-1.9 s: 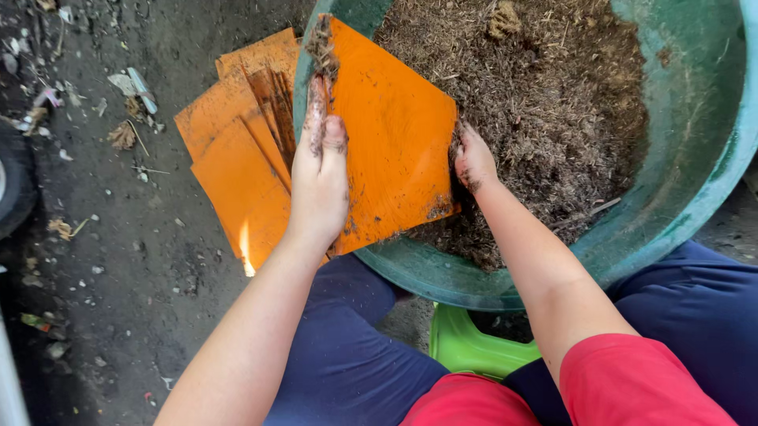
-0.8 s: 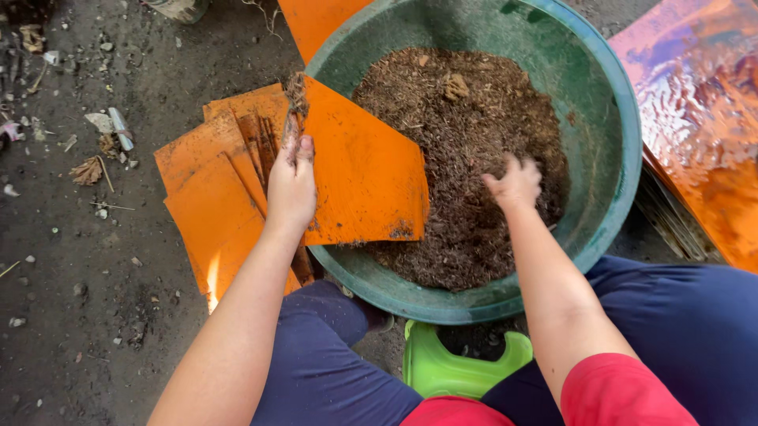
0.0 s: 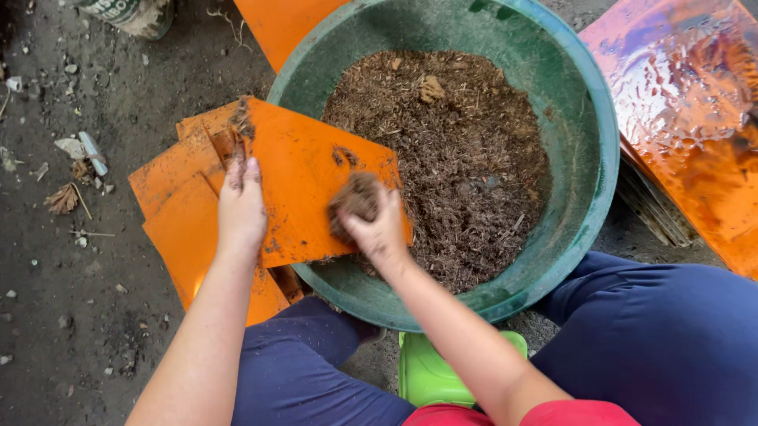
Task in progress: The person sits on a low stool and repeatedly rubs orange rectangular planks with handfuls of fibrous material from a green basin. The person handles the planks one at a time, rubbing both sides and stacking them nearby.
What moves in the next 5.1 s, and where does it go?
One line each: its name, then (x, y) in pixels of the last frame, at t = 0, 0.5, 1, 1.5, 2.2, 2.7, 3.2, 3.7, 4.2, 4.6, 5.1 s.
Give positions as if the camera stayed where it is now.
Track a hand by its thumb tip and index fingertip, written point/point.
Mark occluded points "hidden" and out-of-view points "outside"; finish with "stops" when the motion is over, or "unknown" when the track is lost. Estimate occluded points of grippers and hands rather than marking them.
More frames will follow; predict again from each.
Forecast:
orange rectangular plank: (317, 187) (308, 202) (310, 197) (315, 207) (332, 200) (322, 205) (325, 194) (329, 202) (332, 205) (336, 200) (345, 186)
handful of brown fibrous material: (356, 201) (381, 170) (356, 205) (429, 169) (446, 194) (393, 185) (363, 201) (347, 142) (324, 156) (381, 183) (440, 210)
left hand: (250, 162)/(249, 148) (213, 178)/(215, 172) (222, 177)/(231, 171) (220, 191)/(229, 186) (234, 182)/(240, 176) (229, 186)/(209, 169) (244, 174)/(230, 155) (254, 180)/(248, 162) (256, 183)/(247, 163) (259, 179)/(247, 160) (262, 162)/(265, 146)
right hand: (344, 213)/(370, 178) (371, 206)/(379, 188) (354, 216)/(348, 208) (408, 177)/(407, 161) (440, 193)/(447, 180) (387, 211)/(391, 188) (352, 212)/(354, 194) (343, 146)/(339, 135) (331, 160)/(333, 139) (413, 184)/(413, 165) (434, 217)/(438, 202)

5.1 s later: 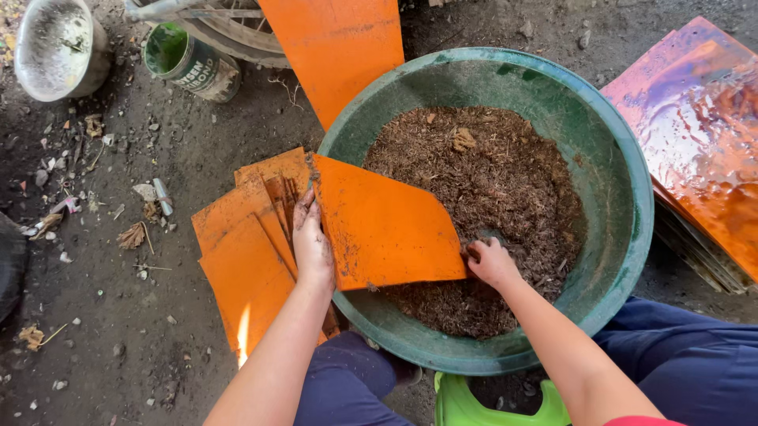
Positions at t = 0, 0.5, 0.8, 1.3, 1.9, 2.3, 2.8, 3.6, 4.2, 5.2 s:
orange rectangular plank: (385, 226) (392, 220) (388, 221) (425, 215) (442, 199) (433, 184) (408, 202) (373, 185) (379, 185) (408, 240)
handful of brown fibrous material: (474, 251) (367, 232) (350, 138) (384, 131) (437, 169) (445, 212) (424, 242) (427, 255) hidden (424, 163)
left hand: (312, 204)/(316, 190) (328, 196)/(329, 183) (339, 187)/(344, 177) (389, 180)/(392, 168) (423, 177)/(415, 150) (429, 173)/(418, 148) (377, 194)/(373, 176) (303, 171)/(291, 149) (331, 157)/(318, 143) (358, 218)/(351, 200)
right hand: (467, 258)/(471, 243) (369, 246)/(358, 228) (343, 143)/(339, 132) (384, 147)/(377, 118) (433, 180)/(437, 148) (437, 225)/(448, 191) (415, 259)/(419, 234) (421, 270)/(423, 247) (466, 279)/(456, 255) (419, 162)/(419, 147)

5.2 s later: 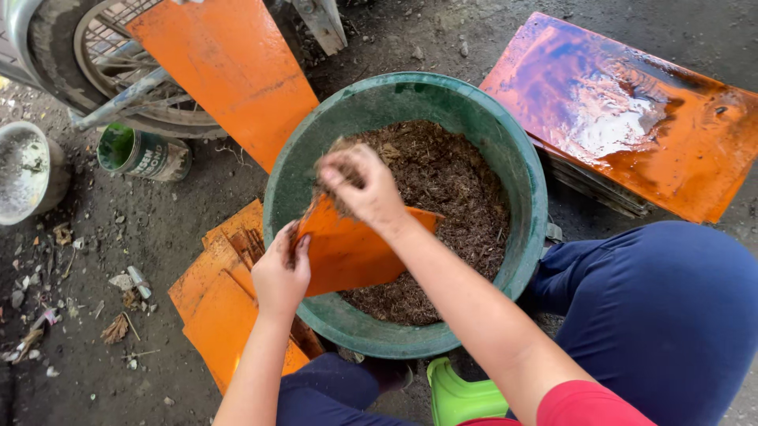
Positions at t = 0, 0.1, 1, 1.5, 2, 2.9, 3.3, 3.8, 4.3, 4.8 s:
orange rectangular plank: (353, 246) (350, 251) (312, 266) (303, 267) (296, 270) (303, 265) (306, 258) (305, 256) (332, 229) (354, 221)
handful of brown fibrous material: (340, 175) (333, 195) (445, 228) (315, 239) hidden hidden hidden hidden hidden hidden
left hand: (303, 239)/(293, 225) (295, 245)/(282, 235) (230, 277)/(227, 268) (226, 266)/(223, 254) (218, 271)/(210, 264) (234, 259)/(227, 251) (228, 254)/(227, 246) (245, 253)/(235, 241) (291, 220)/(284, 203) (293, 242)/(320, 223)
right hand: (333, 175)/(333, 164) (324, 190)/(324, 183) (458, 212)/(447, 215) (309, 236)/(319, 215) (392, 250)/(395, 232) (346, 226)/(345, 215) (274, 227)/(278, 204) (369, 274)/(371, 257) (419, 291)/(410, 269) (442, 207)/(444, 177)

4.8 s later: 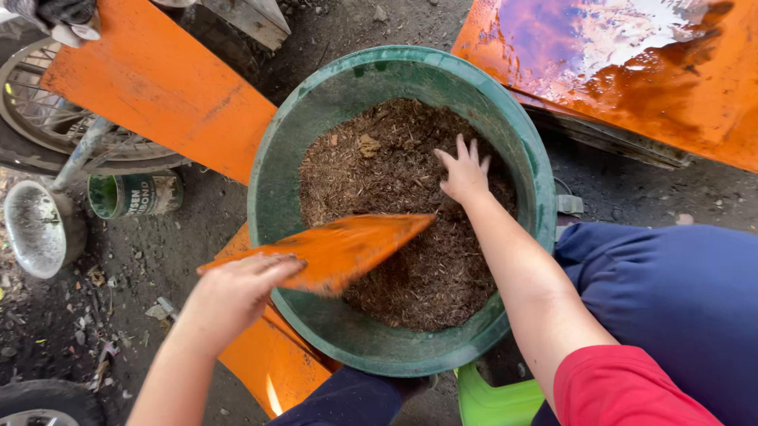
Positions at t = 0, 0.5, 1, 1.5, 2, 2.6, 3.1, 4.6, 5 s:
orange rectangular plank: (332, 248) (336, 295) (345, 277) (329, 282) (331, 278) (320, 283) (328, 266) (324, 282) (325, 297)
handful of brown fibrous material: hidden (434, 203) (283, 269) (377, 217) (254, 259) (375, 253) (300, 302) hidden (399, 210)
left hand: (269, 288)/(293, 262) (239, 328)/(248, 307) (255, 300)/(258, 286) (239, 294)/(249, 279) (238, 280)/(249, 268) (227, 291)/(233, 275) (238, 263)/(242, 252) (292, 304)/(284, 288) (272, 339)/(262, 318)
right hand: (443, 187)/(439, 152) (430, 220)/(431, 193) (275, 303)/(265, 274) (366, 215)/(366, 191) (252, 264)/(245, 244) (371, 250)/(365, 245) (302, 313)/(289, 283) (439, 240)/(423, 222) (400, 217)/(391, 193)

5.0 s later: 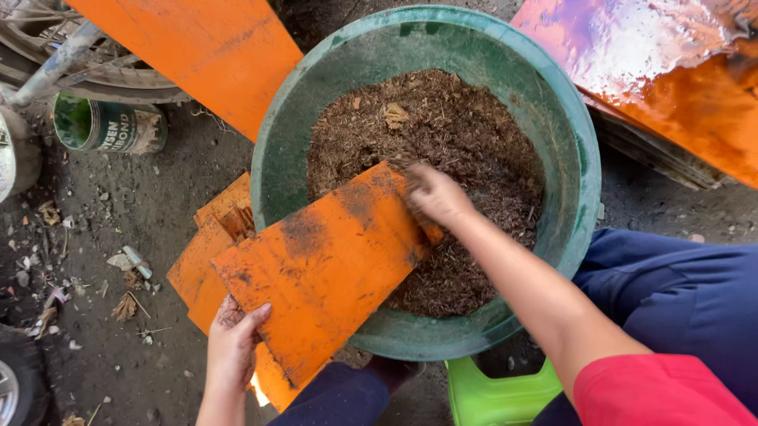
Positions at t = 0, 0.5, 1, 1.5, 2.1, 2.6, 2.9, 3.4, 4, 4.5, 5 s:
orange rectangular plank: (326, 270) (322, 240) (321, 239) (326, 257) (328, 231) (335, 237) (356, 246) (376, 227) (348, 231) (344, 277) (139, 399)
handful of brown fibrous material: (415, 189) (373, 192) (378, 214) (383, 242) (397, 177) (287, 183) (338, 239) (325, 233) hidden hidden hidden
left hand: (266, 307)/(255, 284) (258, 310)/(240, 300) (273, 301)/(256, 292) (279, 267)/(262, 260) (273, 271)/(258, 262) (260, 249)/(268, 236) (231, 246)/(260, 219) (257, 226)/(262, 219) (293, 266)/(293, 257) (303, 261)/(306, 251) (154, 339)/(161, 320)
right hand: (416, 197)/(408, 170) (376, 179)/(372, 170) (439, 216)/(437, 202) (378, 241)/(376, 241) (390, 173)/(392, 169) (279, 195)/(271, 180) (338, 250)/(332, 236) (333, 247)/(326, 233) (424, 221)/(426, 205) (448, 248)/(450, 214) (468, 220)/(469, 201)

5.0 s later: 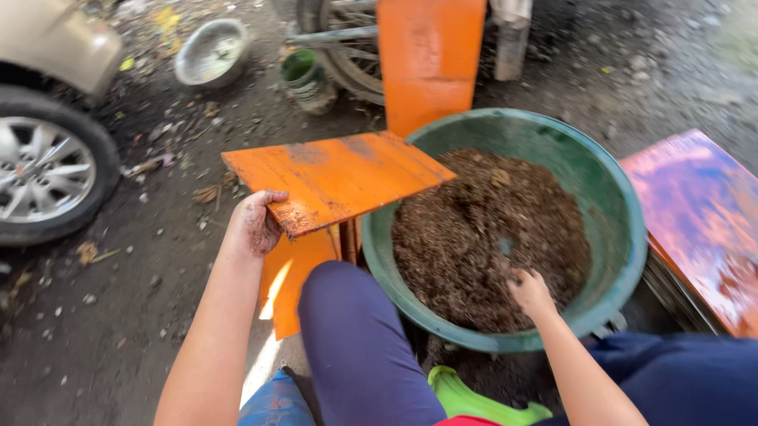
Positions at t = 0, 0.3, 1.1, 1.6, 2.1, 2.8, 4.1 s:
orange rectangular plank: (338, 175) (268, 196) (356, 192) stops
glossy orange rectangular plank: (705, 225) (705, 225) (705, 225) (705, 225) (705, 225) (743, 232) (749, 230)
left hand: (280, 194)/(287, 189) (258, 236)/(258, 225) (290, 211)/(270, 197) (424, 218)/(435, 194) (392, 222)/(396, 202) (408, 227)/(415, 208) (401, 226)/(405, 207)
right hand: (507, 282)/(514, 272) (512, 279)/(514, 267) (515, 246)/(524, 232) outside outside outside (687, 344)/(673, 342)

